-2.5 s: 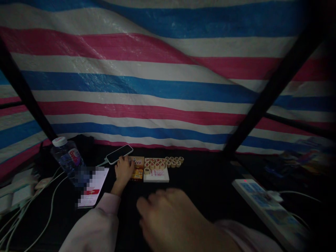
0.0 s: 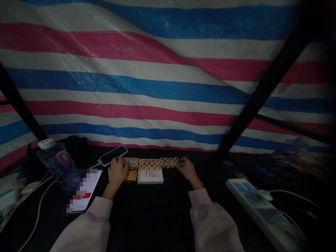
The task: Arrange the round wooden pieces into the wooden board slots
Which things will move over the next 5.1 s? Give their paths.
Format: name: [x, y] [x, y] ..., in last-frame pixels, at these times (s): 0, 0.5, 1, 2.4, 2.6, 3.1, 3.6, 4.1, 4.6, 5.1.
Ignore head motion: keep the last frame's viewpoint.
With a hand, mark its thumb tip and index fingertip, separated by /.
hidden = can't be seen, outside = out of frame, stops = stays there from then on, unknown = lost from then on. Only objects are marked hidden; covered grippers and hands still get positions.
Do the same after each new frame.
round wooden chess piece: [157, 167] [157, 167] [157, 167] [165, 161] [167, 166] [165, 169] stops
round wooden chess piece: [152, 167] [152, 167] [152, 167] [152, 167] [152, 167] [152, 167] [152, 167] [152, 167] [151, 167] [174, 162]
right hand: [177, 166]/[179, 161] [177, 165]/[178, 160] [177, 165]/[178, 160] [163, 164]/[163, 159] [167, 167]/[167, 161] [167, 173]/[166, 166] [167, 174]/[165, 168] [156, 170]/[154, 165] [152, 170]/[150, 167] [171, 163]/[173, 162]

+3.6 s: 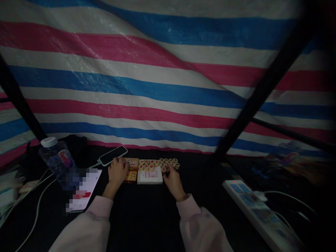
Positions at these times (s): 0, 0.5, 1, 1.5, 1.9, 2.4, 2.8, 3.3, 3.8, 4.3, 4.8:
round wooden chess piece: [151, 167] [151, 167] [151, 167] [173, 163] [169, 170] stops
round wooden chess piece: [146, 167] [146, 167] [146, 167] [146, 167] [146, 167] [146, 167] [146, 167] [146, 167] [152, 165] [175, 170] [174, 170]
right hand: [166, 175]/[164, 169] [155, 170]/[154, 165] [151, 171]/[150, 167] [170, 164]/[172, 163] [169, 172]/[171, 170] [175, 173]/[173, 165] [158, 165]/[157, 160] [147, 170]/[146, 166] [151, 170]/[151, 165] [175, 171]/[176, 166] [175, 172]/[174, 164]

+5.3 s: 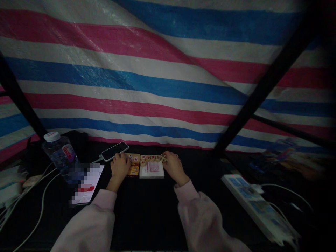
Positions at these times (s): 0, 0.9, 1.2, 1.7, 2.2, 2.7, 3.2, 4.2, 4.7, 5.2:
round wooden chess piece: [143, 162] [147, 162] [173, 157] [180, 167] [179, 165] [180, 165] [180, 165] hidden hidden hidden
round wooden chess piece: hidden hidden [158, 158] [158, 158] [158, 158] [158, 158] [158, 159] [168, 171] [167, 169] hidden
right hand: [166, 161]/[163, 156] [148, 165]/[147, 161] [171, 159]/[173, 154] [179, 167]/[181, 159] [183, 168]/[184, 156] [161, 158]/[161, 154] [157, 160]/[159, 159] [169, 173]/[169, 169] [167, 171]/[170, 174] [160, 160]/[157, 156]

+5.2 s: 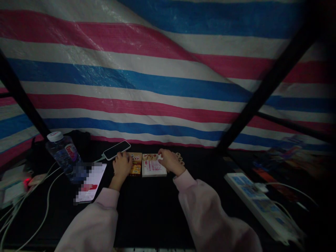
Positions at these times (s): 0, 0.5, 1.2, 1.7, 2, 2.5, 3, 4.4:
round wooden chess piece: [155, 157] [154, 157] [174, 169] stops
round wooden chess piece: [151, 157] [151, 157] [151, 157] [151, 157] [151, 157] [151, 157] [150, 157] [179, 169]
right hand: [162, 159]/[159, 155] [153, 158]/[155, 155] [175, 171]/[173, 164] [173, 170]/[172, 164] [173, 171]/[173, 164] [174, 168]/[174, 163] [151, 158]/[151, 155] [179, 170]/[180, 166]

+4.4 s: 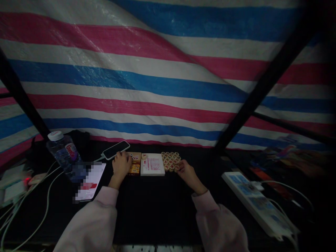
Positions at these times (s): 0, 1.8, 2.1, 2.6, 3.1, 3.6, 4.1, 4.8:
folded white sheet with red grid: [153, 164] [153, 164] [153, 164] [153, 164] [153, 164] [154, 164] [152, 164] [153, 157]
round wooden chess piece: [144, 157] [171, 157] [185, 164] [183, 168] stops
left hand: [129, 155]/[126, 153] [129, 155]/[125, 153] [129, 155]/[125, 153] [140, 158]/[143, 154] [146, 166]/[150, 167] [146, 167]/[148, 167] [153, 156]/[156, 156] [156, 149]/[156, 151]
right hand: [177, 170]/[178, 165] [168, 158]/[170, 155] [184, 165]/[187, 163] [184, 170]/[184, 167] [192, 171]/[188, 164] stops

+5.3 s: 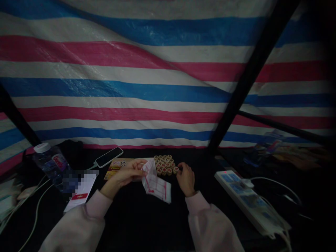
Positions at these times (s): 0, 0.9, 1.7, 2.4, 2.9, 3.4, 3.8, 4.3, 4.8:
folded white sheet with red grid: [155, 182] [151, 196] [149, 192] [152, 191] [153, 185] [154, 186] [153, 188] [151, 192] [152, 194]
left hand: [145, 177]/[148, 167] [143, 185]/[143, 181] [146, 196]/[150, 182] [144, 191]/[143, 180] [144, 183]/[142, 181] [146, 188]/[143, 185] [146, 183]/[144, 187] [146, 188]/[144, 189] [146, 190]/[143, 188]
right hand: [181, 171]/[178, 168] [165, 181]/[165, 177] [147, 177]/[149, 192] [154, 180]/[156, 182] [158, 175]/[159, 176] [157, 176]/[158, 177] [155, 178]/[157, 178] [154, 181]/[156, 180] [153, 182]/[155, 181]

